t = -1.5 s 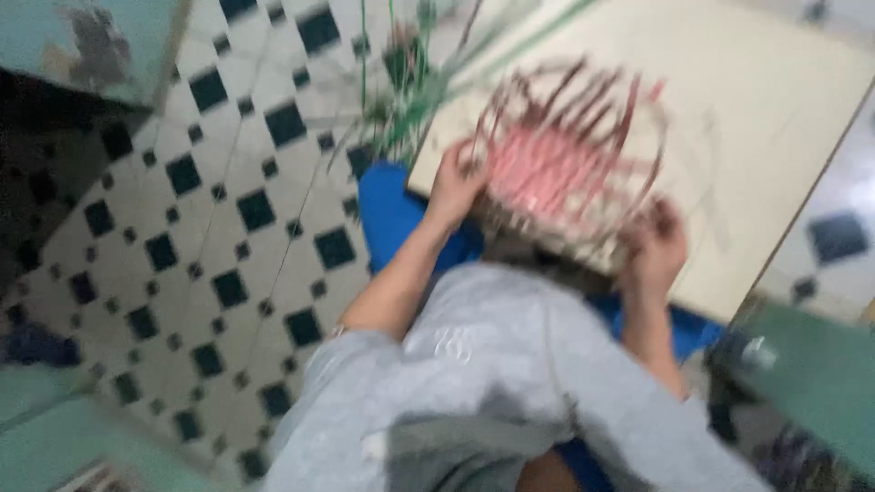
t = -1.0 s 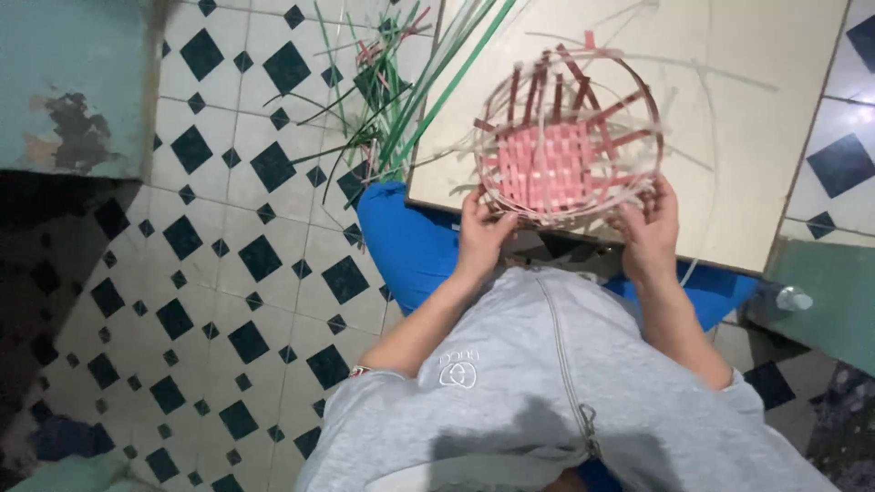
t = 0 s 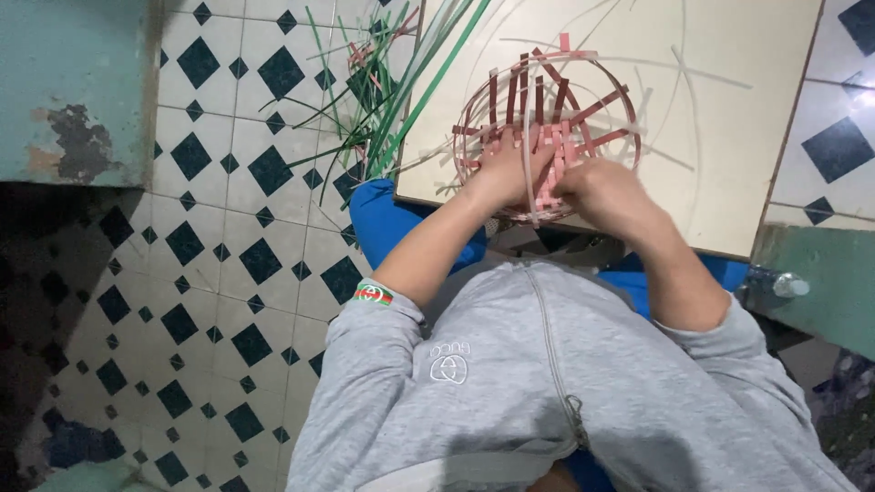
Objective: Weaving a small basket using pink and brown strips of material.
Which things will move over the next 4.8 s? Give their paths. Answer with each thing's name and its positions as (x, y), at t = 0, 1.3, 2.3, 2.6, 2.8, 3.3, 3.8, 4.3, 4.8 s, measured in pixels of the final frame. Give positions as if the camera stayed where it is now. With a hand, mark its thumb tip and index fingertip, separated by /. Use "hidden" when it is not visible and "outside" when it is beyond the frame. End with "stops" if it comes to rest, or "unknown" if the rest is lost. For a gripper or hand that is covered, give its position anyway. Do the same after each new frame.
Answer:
pink and brown woven basket: (544, 142) (539, 146) (532, 144) (535, 142) (536, 141) (532, 141) (533, 141) (528, 141) (525, 142)
left hand: (540, 172)/(547, 158) (558, 176)/(550, 147) (527, 181)/(543, 148) (524, 177)/(541, 146) (526, 174)/(540, 146) (534, 169)/(541, 137) (512, 165)/(543, 136) (543, 146)/(530, 138) (553, 154)/(529, 98)
right hand: (561, 195)/(553, 193) (607, 99)/(604, 87) (554, 106)/(547, 95) (555, 110)/(549, 93) (559, 108)/(555, 90) (555, 108)/(547, 95) (556, 104)/(546, 92) stops

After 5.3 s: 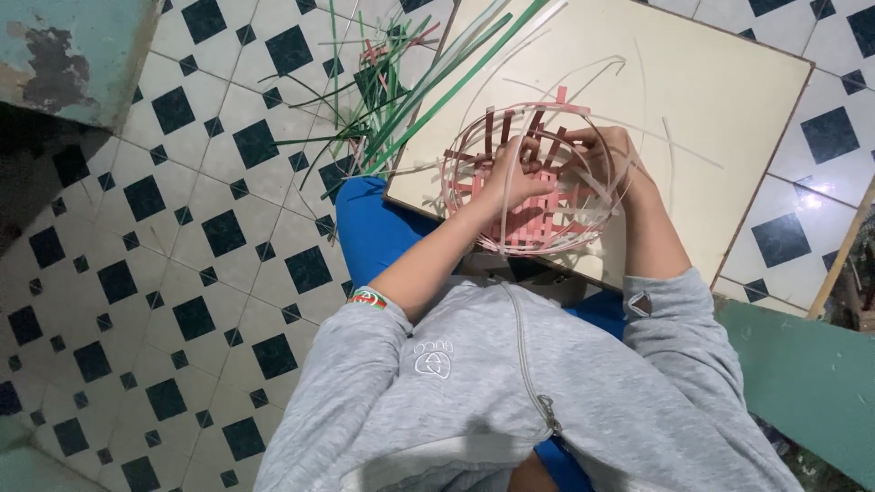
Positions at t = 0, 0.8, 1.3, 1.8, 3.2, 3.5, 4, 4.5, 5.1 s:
left hand: (555, 190)/(538, 144) (559, 194)/(547, 142) (538, 224)/(531, 206) (531, 242)/(544, 204) (528, 233)/(534, 160) (530, 224)/(544, 156) (526, 216)/(548, 160) (533, 205)/(539, 170) (542, 201)/(530, 166)
right hand: (561, 151)/(553, 143) (555, 149)/(550, 144) (553, 151)/(550, 148) (552, 149)/(550, 149) (567, 137)/(561, 129) (567, 133)/(558, 128) (574, 134)/(557, 133) (582, 140)/(559, 141) (571, 136)/(553, 140)

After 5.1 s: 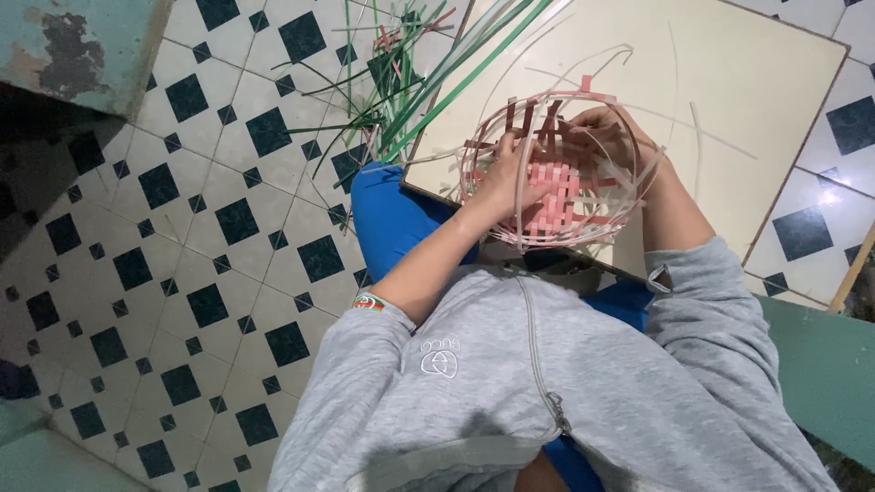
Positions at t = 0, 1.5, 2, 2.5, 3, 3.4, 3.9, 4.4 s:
left hand: (549, 194)/(537, 158) (515, 145)/(526, 132) (525, 113)/(533, 147) (528, 160)/(520, 160) (522, 190)/(512, 166) (529, 179)/(519, 173) (538, 178)/(525, 162) (529, 183)/(535, 148)
right hand: (580, 127)/(561, 131) (558, 112)/(561, 123) (573, 110)/(572, 116) (588, 131)/(584, 118) (582, 227)/(579, 203) (570, 225)/(578, 214) (578, 222)/(593, 212) (635, 183)/(649, 174)

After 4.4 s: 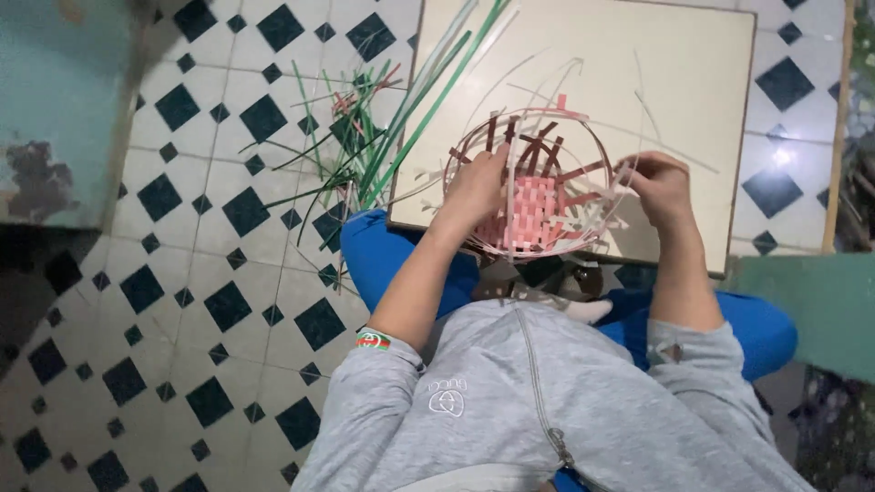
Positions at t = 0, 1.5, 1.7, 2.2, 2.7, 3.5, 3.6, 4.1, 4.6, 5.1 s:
pink and brown woven basket: (530, 186) (558, 238) (558, 238) (558, 238) (558, 238) (577, 200) (584, 198) stops
left hand: (510, 194)/(507, 161) (413, 349)/(410, 343) (396, 358)/(397, 351) (660, 465)/(675, 445) outside (544, 252)/(537, 245) (550, 248)/(541, 244) (540, 256)/(543, 263) (564, 258)/(562, 259) (570, 268)/(567, 259)
right hand: (606, 173)/(617, 162) (676, 177)/(670, 176) (683, 168)/(681, 158) (667, 188)/(689, 164) (697, 185)/(690, 178) (676, 220)/(676, 211) (684, 226)/(682, 215) (654, 224)/(644, 209) (590, 235)/(604, 243) (596, 235)/(589, 221)

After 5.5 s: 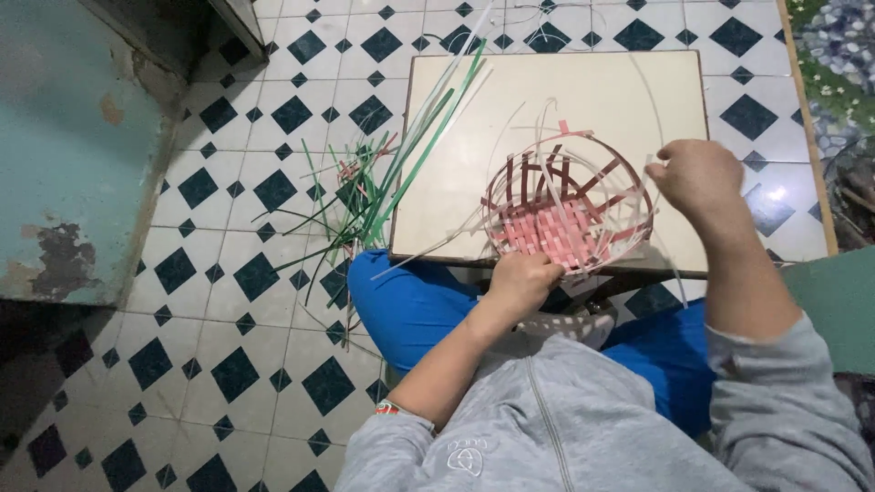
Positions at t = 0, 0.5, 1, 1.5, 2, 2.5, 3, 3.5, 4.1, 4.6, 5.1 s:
loose white strip: (437, 246) (437, 246) (437, 246) (437, 246) (436, 259) (377, 210) (717, 195) (725, 314) (698, 289) (660, 286) (647, 276)
left hand: (529, 280)/(543, 282) (559, 274)/(560, 272) (567, 291)/(574, 269) (564, 267)/(569, 260) (451, 266)/(449, 261) (386, 240)/(387, 238) (644, 269)/(649, 264) (577, 227)/(579, 229) (589, 217)/(614, 190) (592, 218)/(609, 190) (594, 204)/(605, 196)
right hand: (648, 166)/(662, 161) (607, 170)/(622, 178) (560, 184)/(565, 186) (569, 183)/(574, 187) (568, 173)/(572, 174) (587, 196)/(583, 188) (668, 199)/(692, 170) (709, 296)/(692, 297) (694, 293)/(676, 286) (636, 266)/(629, 261) (621, 251)/(625, 241)

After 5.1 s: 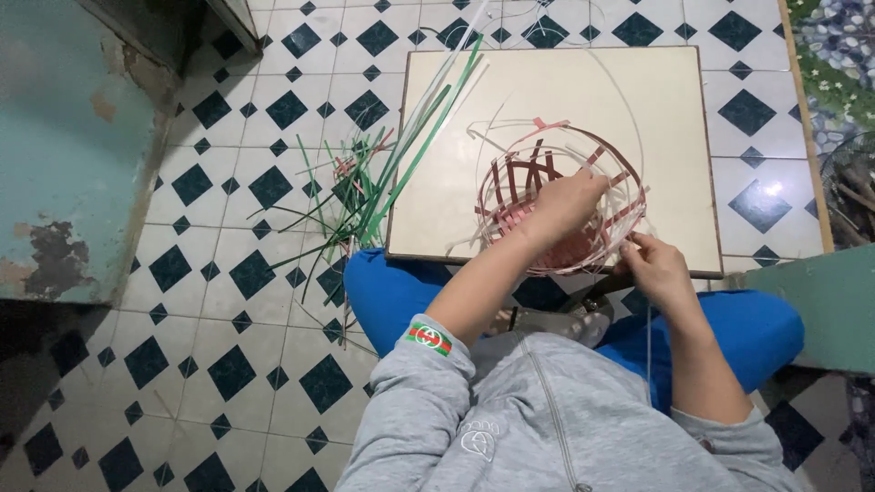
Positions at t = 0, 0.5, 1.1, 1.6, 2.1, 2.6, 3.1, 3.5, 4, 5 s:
pink and brown woven basket: (561, 202) (560, 203) (562, 202) (560, 202) (556, 202) (542, 208) (542, 208) (533, 209) (526, 210) (512, 208)
loose white strip: (643, 273) (641, 282) (620, 289) (622, 288) (618, 284) (640, 270) (634, 269) (639, 255) (652, 250) (612, 227)
left hand: (590, 202)/(602, 194) (588, 204)/(595, 192) (608, 184)/(611, 177) (612, 192)/(616, 171) (610, 197)/(609, 187) (588, 182)/(588, 185) (577, 180)/(572, 174) (565, 181)/(569, 169) (553, 171)/(555, 170) (472, 174)/(466, 166)
right hand: (617, 249)/(621, 239) (624, 264)/(629, 248) (619, 274)/(622, 256) (620, 277)/(624, 257) (616, 262)/(618, 241) (616, 236)/(613, 228) (614, 235)/(610, 226) (609, 215)/(605, 207) (631, 238)/(633, 230) (585, 177)/(582, 166)

